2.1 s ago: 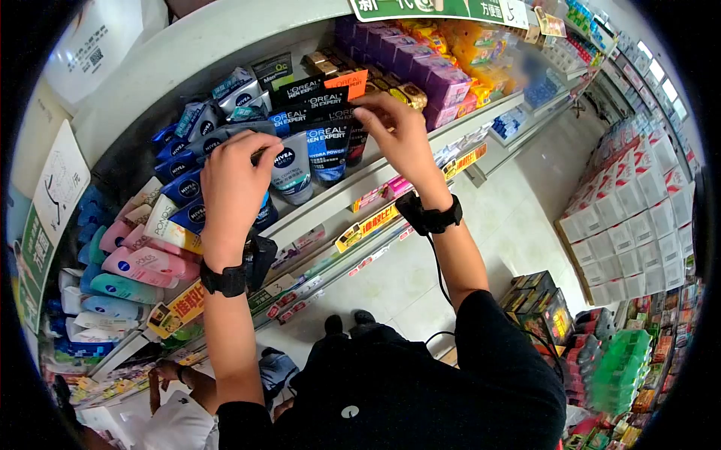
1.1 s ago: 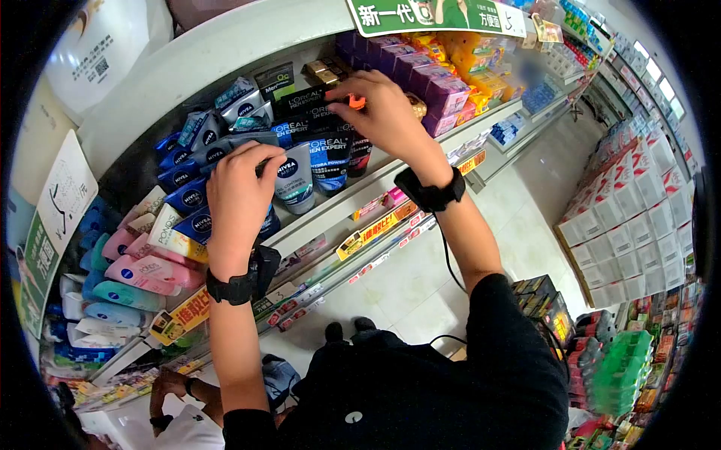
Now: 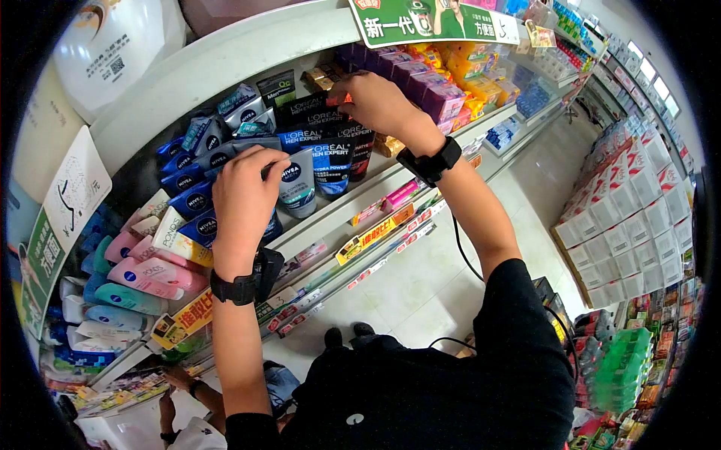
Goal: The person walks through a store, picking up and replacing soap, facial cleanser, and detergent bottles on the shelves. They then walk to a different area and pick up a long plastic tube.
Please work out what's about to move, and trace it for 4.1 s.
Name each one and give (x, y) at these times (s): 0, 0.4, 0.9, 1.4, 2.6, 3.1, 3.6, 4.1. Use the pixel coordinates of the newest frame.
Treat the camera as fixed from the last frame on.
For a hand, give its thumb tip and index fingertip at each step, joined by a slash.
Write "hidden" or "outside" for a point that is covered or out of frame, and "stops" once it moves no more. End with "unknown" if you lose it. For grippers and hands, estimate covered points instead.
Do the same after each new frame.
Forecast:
right hand: (344, 107)/(337, 100) (348, 105)/(339, 101) (339, 93)/(335, 90) (317, 94)/(316, 88) (346, 90)/(344, 86) (283, 74)/(286, 55) (278, 67)/(280, 51) (285, 73)/(282, 60)

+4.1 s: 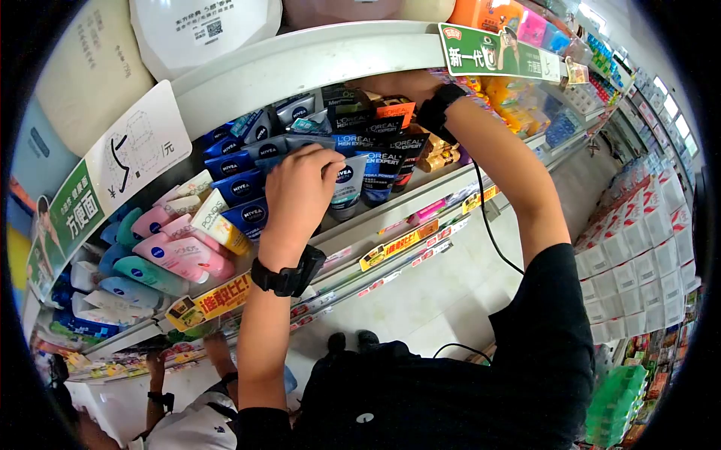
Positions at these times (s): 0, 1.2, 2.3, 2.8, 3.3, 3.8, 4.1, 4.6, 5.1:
stack of gold soap boxes: (439, 153) (439, 153) (439, 153) (439, 153) (439, 153) (439, 153) (439, 153) (439, 153) (443, 138)
left hand: (337, 163)/(338, 160) (283, 211)/(275, 190) (202, 213)/(198, 209) (199, 213)/(197, 206) (203, 213)/(195, 205) (360, 251)/(356, 231) (367, 243)/(364, 229) (460, 190)/(433, 155) (441, 146)/(421, 136)
right hand: (346, 78)/(343, 65) (416, 215)/(413, 204) (369, 238)/(362, 228) (377, 241)/(370, 230) (356, 233)/(347, 224) (405, 217)/(407, 209) (456, 198)/(455, 189) (458, 175)/(466, 143) (456, 171)/(460, 140)

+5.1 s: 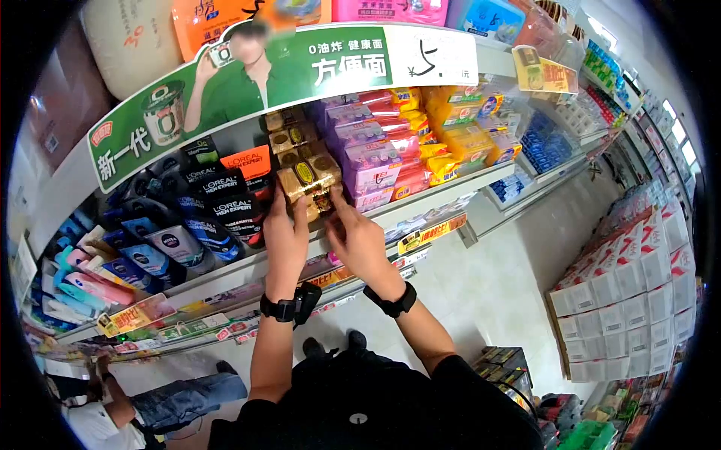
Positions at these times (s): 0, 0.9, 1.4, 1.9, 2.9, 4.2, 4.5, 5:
left hand: (302, 197)/(286, 182) (319, 213)/(283, 182) (300, 199)/(285, 186) (305, 198)/(284, 186) (310, 203)/(282, 186) (367, 184)/(356, 145) stops
right hand: (331, 225)/(337, 187) (331, 221)/(346, 190) (330, 222)/(343, 185) (364, 190)/(407, 162) (348, 179)/(401, 135) (418, 144)/(418, 119) (384, 126)/(380, 106) (376, 124)/(369, 110)

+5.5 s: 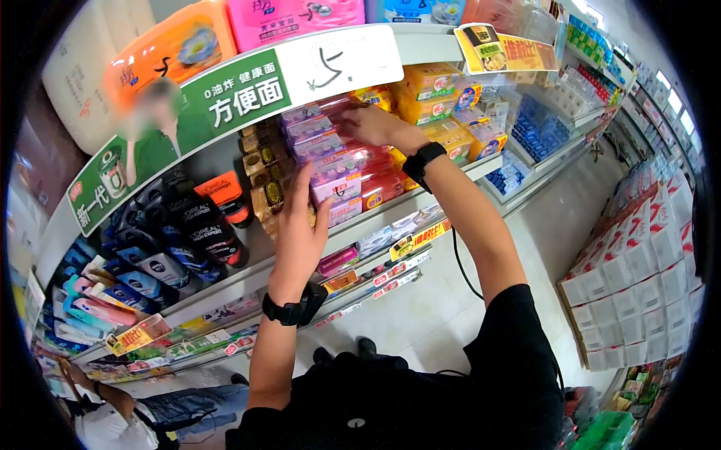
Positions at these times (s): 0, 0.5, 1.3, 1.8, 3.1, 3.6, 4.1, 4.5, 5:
left hand: (329, 200)/(311, 163) (327, 201)/(305, 161) (345, 208)/(304, 167) (329, 225)/(301, 186) (288, 347)/(287, 342) (329, 377)/(330, 374) (409, 382)/(403, 379) (469, 416)/(462, 410) (470, 432)/(468, 423)
right hand: (340, 132)/(339, 121) (364, 120)/(361, 103) (356, 158)/(344, 140) (389, 178)/(396, 155) (414, 345)/(415, 340) (426, 419)/(429, 419) outside outside outside

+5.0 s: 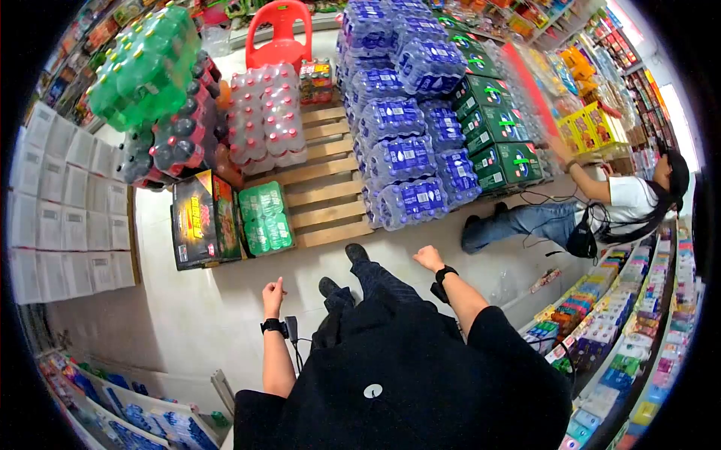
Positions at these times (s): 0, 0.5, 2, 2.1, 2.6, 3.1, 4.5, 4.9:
left hand: (281, 277)/(281, 290) (259, 324)/(265, 330) (158, 314)/(160, 315) (155, 338)/(156, 339) (136, 398)/(136, 402) (128, 416)/(128, 423) (58, 375)/(59, 380) unknown
right hand: (412, 256)/(420, 260) (358, 231)/(367, 232) (186, 248)/(197, 247) (183, 252)/(195, 246) (159, 261)/(161, 261) (124, 287)/(125, 288) (57, 321)/(58, 318) (46, 325)/(46, 322)

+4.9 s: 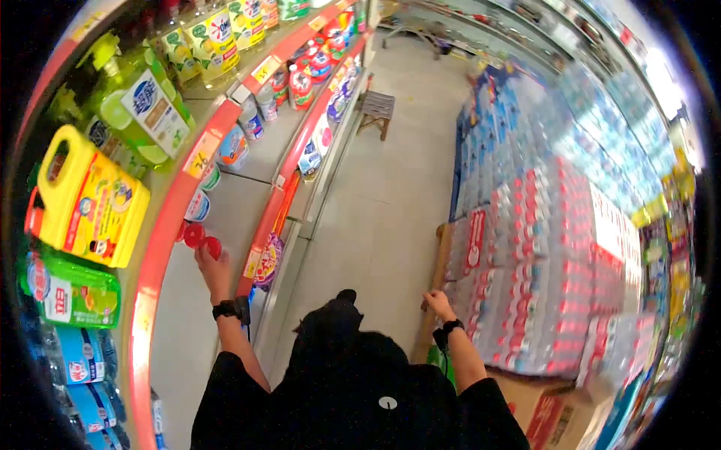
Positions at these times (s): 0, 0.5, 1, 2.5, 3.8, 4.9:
left hand: (223, 251)/(204, 242) (244, 242)/(225, 236) (266, 251)/(244, 241) (394, 69)/(392, 70) outside outside
right hand: (422, 292)/(427, 298) (427, 193)/(431, 200) (427, 189)/(434, 193) (465, 91)/(467, 94) (412, 24)/(414, 24) (334, 9)/(337, 8)

